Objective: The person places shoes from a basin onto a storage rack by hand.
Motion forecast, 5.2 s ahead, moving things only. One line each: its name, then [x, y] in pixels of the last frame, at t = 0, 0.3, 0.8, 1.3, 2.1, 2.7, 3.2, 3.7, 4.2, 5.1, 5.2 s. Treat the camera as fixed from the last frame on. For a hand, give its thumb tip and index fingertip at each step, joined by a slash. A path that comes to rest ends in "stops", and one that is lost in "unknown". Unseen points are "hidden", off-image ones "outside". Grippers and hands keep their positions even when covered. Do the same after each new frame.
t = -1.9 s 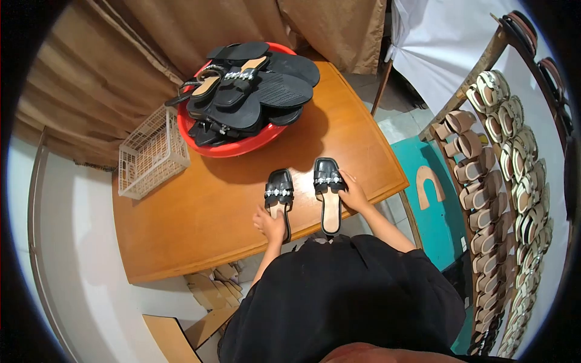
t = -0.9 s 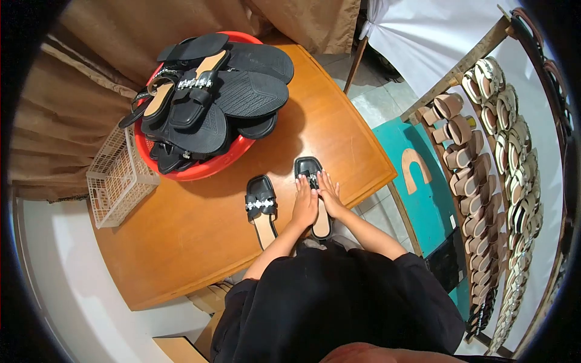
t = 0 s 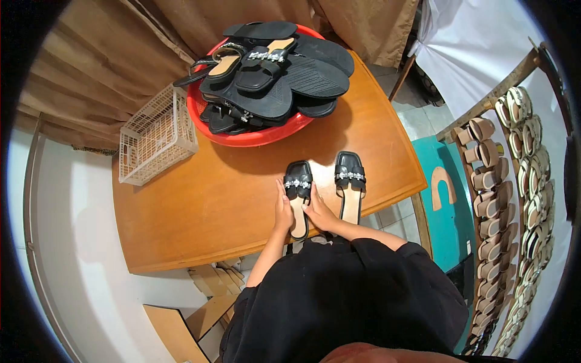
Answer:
black rhinestone slide sandal: [298, 197] [299, 194] [299, 197] [310, 201] [331, 203] [314, 205] [324, 205] [330, 229] [397, 264] outside outside
black rhinestone slide sandal: [350, 186] [350, 186] [350, 186] [355, 195] [391, 167] [337, 194] [342, 195] [343, 210] [404, 235] [461, 355] outside
left hand: [286, 195]/[277, 182] [291, 193]/[285, 182] [292, 194]/[287, 177] [311, 193]/[301, 178] [308, 202]/[308, 205] [285, 204]/[286, 199] [306, 222]/[301, 190] [317, 238]/[315, 226] [376, 269]/[376, 256] [433, 360]/[438, 350] outside/[444, 357]
right hand: [303, 206]/[315, 183] [296, 202]/[304, 181] [317, 180]/[311, 170] [365, 188]/[363, 166] [408, 165]/[417, 153] [337, 197]/[345, 191] [356, 195]/[359, 186] [391, 215]/[392, 209] [400, 274]/[394, 264] outside/[438, 354] outside/[444, 362]

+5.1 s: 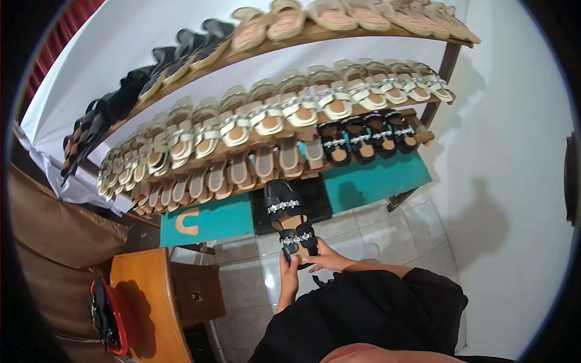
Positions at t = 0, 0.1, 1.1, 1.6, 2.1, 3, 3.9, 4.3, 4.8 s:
black rhinestone slide sandal: [298, 240] [342, 211] [430, 131] [426, 133] hidden hidden hidden hidden hidden
black rhinestone slide sandal: [287, 212] [332, 184] [425, 119] [419, 121] hidden hidden hidden hidden hidden
black rhinestone slide sandal: [99, 313] [99, 313] [99, 313] [99, 313] [99, 313] [97, 313] [107, 344] [156, 359] [161, 339]
left hand: [296, 256]/[289, 246] [335, 232]/[325, 221] [407, 165]/[405, 153] [290, 290]/[272, 291] outside [151, 359]/outside [112, 350]/[110, 345] outside/[147, 358] [153, 344]/[155, 340]
right hand: [305, 259]/[307, 239] [344, 233]/[344, 213] [428, 136]/[427, 130] [339, 207]/[335, 190] [226, 308]/[204, 303] [97, 311]/[89, 304] [98, 343]/[94, 338] [127, 351]/[126, 351] [107, 324]/[102, 325]

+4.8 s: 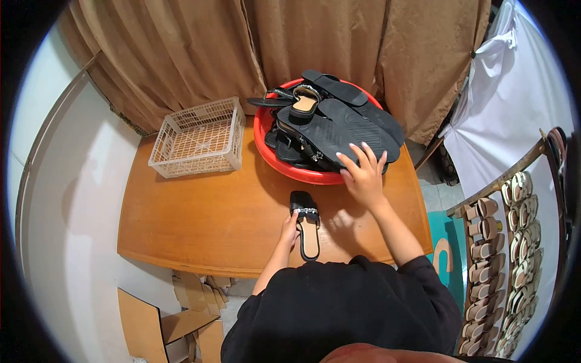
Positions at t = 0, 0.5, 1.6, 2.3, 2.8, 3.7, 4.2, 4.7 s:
black rhinestone slide sandal: [304, 145] [304, 145] [288, 233] [369, 258] [360, 271] [256, 235] [256, 226] [258, 224]
black flip-flop: [325, 138] [326, 119] [322, 134] stops
left hand: [295, 211]/[302, 214] [307, 180]/[299, 172] [297, 248]/[294, 233] [368, 273]/[369, 266] [343, 268]/[332, 245] [250, 232]/[246, 215] [250, 221]/[252, 205] [249, 222]/[253, 206]
right hand: [346, 171]/[342, 157] [355, 131]/[357, 124] [315, 237]/[322, 202] [358, 261]/[359, 243] [361, 264]/[366, 239] [273, 232]/[266, 212] [267, 222]/[261, 204] [264, 222]/[259, 209]

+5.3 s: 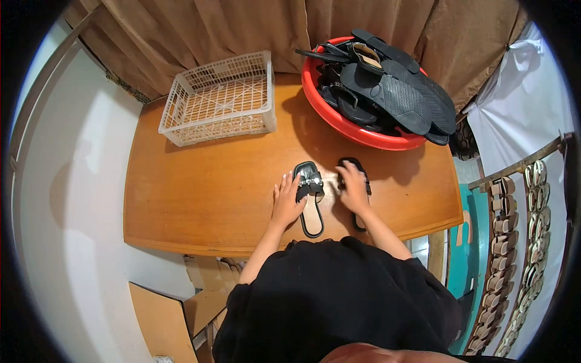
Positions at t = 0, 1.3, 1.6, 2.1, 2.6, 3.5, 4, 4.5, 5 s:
black rhinestone slide sandal: [356, 192] [327, 182] [331, 183] [353, 194] [357, 193] [325, 194] [324, 196] [328, 200] [380, 188]
black rhinestone slide sandal: [310, 198] hidden [310, 238] [312, 200] [309, 200] [300, 199] [300, 201] [304, 212] [379, 230]
left hand: [304, 197]/[298, 175] [313, 184]/[322, 171] [318, 182]/[331, 164] [294, 199]/[319, 175] [292, 203]/[306, 179] [283, 193]/[268, 179] [292, 215]/[280, 185] [306, 233]/[298, 205] [372, 235]/[371, 214]
right hand: [342, 187]/[339, 167] [347, 185]/[348, 160] [361, 160]/[361, 144] [394, 185]/[386, 184] [393, 191]/[387, 189] [351, 195]/[356, 187] [340, 203]/[350, 191] [354, 203]/[361, 193] [408, 233]/[416, 208]

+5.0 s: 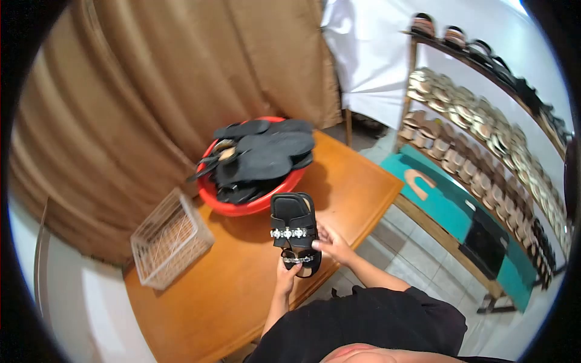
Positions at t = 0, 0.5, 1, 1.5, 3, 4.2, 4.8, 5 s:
black rhinestone slide sandal: [292, 229] [463, 233] [522, 274] [547, 252] hidden hidden hidden hidden
black rhinestone slide sandal: [300, 257] [452, 262] [503, 294] [535, 268] hidden hidden hidden hidden
left hand: [302, 263]/[294, 251] [452, 270]/[449, 255] [504, 295]/[505, 289] [538, 266]/[536, 265] unknown
right hand: [312, 245]/[311, 223] [459, 278]/[462, 267] [508, 303]/[509, 300] [540, 273]/[539, 273] unknown

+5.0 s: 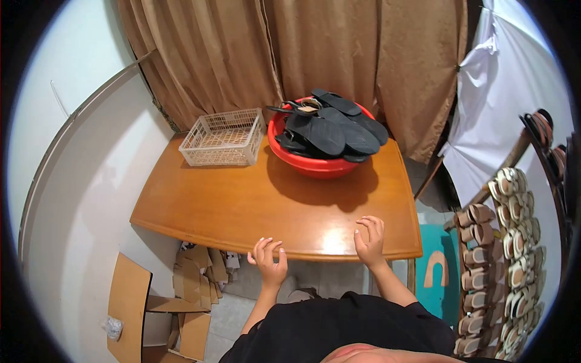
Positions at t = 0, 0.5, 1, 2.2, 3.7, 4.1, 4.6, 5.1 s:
black rhinestone slide sandal: [308, 107] [298, 98] [288, 85] [307, 215] [310, 218] [313, 224] [313, 224] hidden
black rhinestone slide sandal: [336, 101] [336, 101] [336, 101] [336, 101] [332, 94] [334, 65] [301, 167] [313, 187]
left hand: [281, 251]/[279, 244] [257, 177]/[257, 170] [252, 183]/[253, 178] [293, 203]/[298, 217] [299, 204]/[299, 196] [283, 196]/[280, 185] [298, 182]/[300, 162] [309, 191]/[295, 171]
right hand: [359, 231]/[360, 223] [299, 116]/[302, 101] [295, 104]/[289, 91] [313, 238]/[313, 222] [349, 106]/[346, 97] [350, 78]/[352, 71] [305, 152]/[301, 135] [318, 199]/[328, 176]

